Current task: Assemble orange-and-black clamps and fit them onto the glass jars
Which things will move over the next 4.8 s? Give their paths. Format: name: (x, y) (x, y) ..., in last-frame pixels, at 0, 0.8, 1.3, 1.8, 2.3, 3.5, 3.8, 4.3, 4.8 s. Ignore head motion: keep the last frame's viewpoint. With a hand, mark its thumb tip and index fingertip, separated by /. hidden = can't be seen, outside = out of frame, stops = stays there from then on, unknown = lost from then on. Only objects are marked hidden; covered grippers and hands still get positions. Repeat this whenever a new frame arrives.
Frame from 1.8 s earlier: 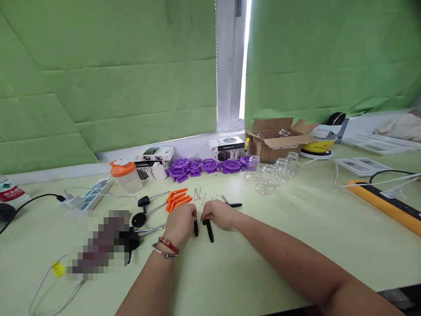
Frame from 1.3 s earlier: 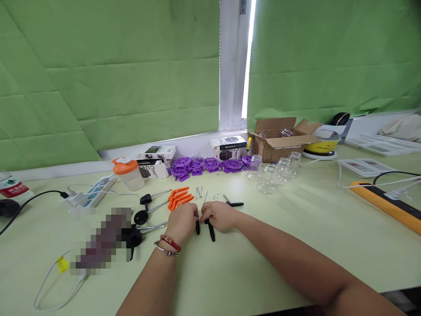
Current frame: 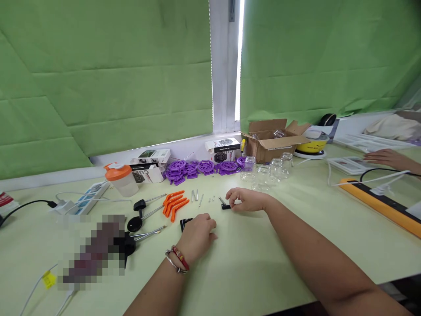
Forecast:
black plastic handle: (227, 206) (227, 210) (223, 219) (219, 215) (207, 219) (212, 214) (212, 214) (212, 214) (207, 214)
small metal spring: (221, 200) (221, 200) (221, 200) (221, 200) (213, 209) (217, 207) hidden hidden hidden
left hand: (215, 236)/(215, 235) (214, 224)/(216, 220) (218, 224)/(221, 222) (216, 217)/(223, 214) (209, 212)/(210, 209) (220, 219)/(214, 214) (220, 219)/(214, 214) (221, 218)/(215, 214) (216, 217)/(207, 215)
right hand: (235, 209)/(233, 210) (238, 216)/(234, 222) (235, 222)/(231, 227) (229, 222)/(226, 225) (218, 215)/(216, 217) (217, 212)/(215, 211) (218, 211)/(217, 211) (216, 213)/(216, 212) (214, 220)/(209, 218)

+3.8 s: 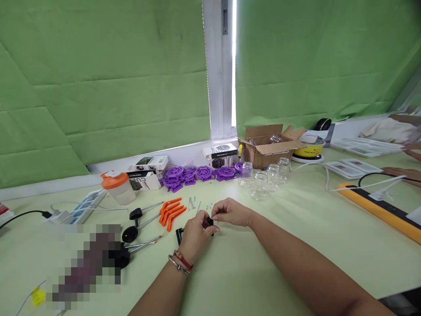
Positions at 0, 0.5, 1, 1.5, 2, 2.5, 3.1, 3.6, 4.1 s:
black plastic handle: (209, 223) (208, 223) (204, 223) (207, 223) (209, 221) (209, 221) (208, 222) (209, 223) (209, 233)
left hand: (217, 227)/(211, 223) (217, 227)/(211, 223) (212, 226)/(204, 224) (215, 230)/(207, 223) (217, 228)/(208, 221) (217, 228)/(209, 223) (216, 227)/(208, 223) (215, 227)/(208, 224) (199, 234)/(193, 220)
right hand: (214, 220)/(213, 220) (213, 222)/(212, 221) (211, 229)/(206, 227) (215, 215)/(212, 209) (212, 210)/(213, 204) (212, 214)/(210, 208) (216, 223)/(213, 223) (215, 223)/(213, 223) (206, 221)/(207, 222)

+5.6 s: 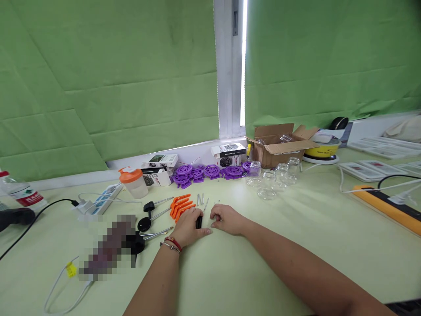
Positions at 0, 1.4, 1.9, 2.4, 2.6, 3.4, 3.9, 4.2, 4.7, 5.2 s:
left hand: (210, 232)/(204, 219) (210, 234)/(202, 219) (210, 235)/(202, 219) (210, 234)/(202, 220) (210, 234)/(202, 219) (210, 232)/(202, 219) (210, 231)/(202, 220) (212, 227)/(204, 213) (246, 269)/(238, 225) (246, 268)/(239, 226)
right hand: (213, 227)/(212, 221) (214, 225)/(212, 221) (214, 225)/(212, 221) (214, 225)/(212, 221) (214, 226)/(213, 221) (214, 225)/(212, 221) (214, 221)/(212, 216) (231, 198)/(230, 197) (229, 201)/(229, 197) (227, 202)/(233, 192)

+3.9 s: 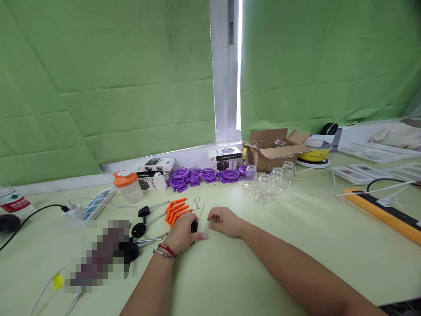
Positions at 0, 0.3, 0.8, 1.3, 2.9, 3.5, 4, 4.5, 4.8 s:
black pump head with metal rod: (145, 212) (145, 212) (145, 212) (145, 212) (147, 206) (147, 209) (182, 216) (188, 218) (189, 218)
orange angled lever: (177, 201) (177, 201) (177, 201) (177, 201) (177, 201) (174, 199) (208, 197) (213, 203) (214, 203)
left hand: (207, 236)/(198, 225) (208, 232)/(201, 218) (243, 275)/(234, 230) (243, 274)/(235, 231) (152, 203)/(147, 203) (150, 204)/(147, 204) (188, 209)/(188, 209) (194, 212)/(194, 212) (194, 212)/(195, 212)
right hand: (211, 226)/(209, 221) (228, 202)/(227, 201) (226, 206)/(226, 200) (223, 206)/(229, 196) (201, 201)/(197, 197) (189, 203)/(184, 204) (219, 202)/(218, 199) (222, 210)/(226, 210) (222, 211)/(227, 211)

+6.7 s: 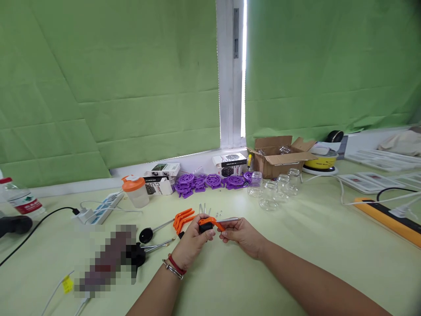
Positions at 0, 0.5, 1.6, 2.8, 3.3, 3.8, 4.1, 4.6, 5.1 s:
black pump head with metal rod: (206, 227) (207, 232) (184, 217) (212, 234) (204, 227) (198, 217) (198, 218) (186, 216) (190, 217)
orange angled lever: (212, 220) (214, 226) (189, 208) (211, 226) (205, 217) (201, 209) (201, 208) (189, 203) (193, 204)
black plastic handle: (201, 239) (201, 239) (201, 239) hidden hidden hidden hidden (200, 237) (211, 229)
left hand: (214, 230)/(211, 219) (204, 220)/(212, 219) (177, 208)/(185, 203) (206, 221)/(215, 224) (199, 217)/(204, 212) (193, 216)/(197, 209) (194, 215)/(199, 209) (184, 208)/(189, 211) (187, 210)/(193, 211)
right hand: (224, 234)/(218, 225) (223, 238)/(219, 228) (206, 225)/(206, 228) (213, 221)/(208, 227) (211, 229)/(200, 222) (207, 229)/(205, 231) (207, 227)/(205, 232) (200, 234)/(206, 230) (216, 232)/(218, 234)

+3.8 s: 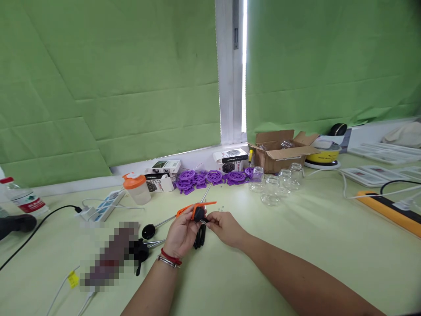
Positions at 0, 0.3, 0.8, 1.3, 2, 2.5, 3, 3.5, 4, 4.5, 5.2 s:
black pump head with metal rod: (199, 213) (200, 214) (187, 212) (191, 213) (204, 214) (207, 217) stops
orange angled lever: (203, 205) (202, 204) (191, 199) (195, 200) (206, 201) (211, 204) stops
black plastic handle: hidden hidden (202, 233) (213, 225) (231, 216) (231, 222) (229, 223) (223, 224) stops
left hand: (195, 212)/(198, 205) (195, 212)/(200, 205) (186, 205)/(190, 207) (189, 206)/(194, 208) (198, 207)/(204, 210) (205, 209)/(209, 212) (206, 210)/(209, 213) stops
right hand: (209, 225)/(207, 227) (209, 222)/(207, 227) (202, 230)/(208, 226) (217, 228)/(219, 230) (229, 227)/(232, 220) (228, 228)/(231, 223) (226, 232)/(231, 225) (227, 222)/(231, 231) (227, 221)/(228, 228) stops

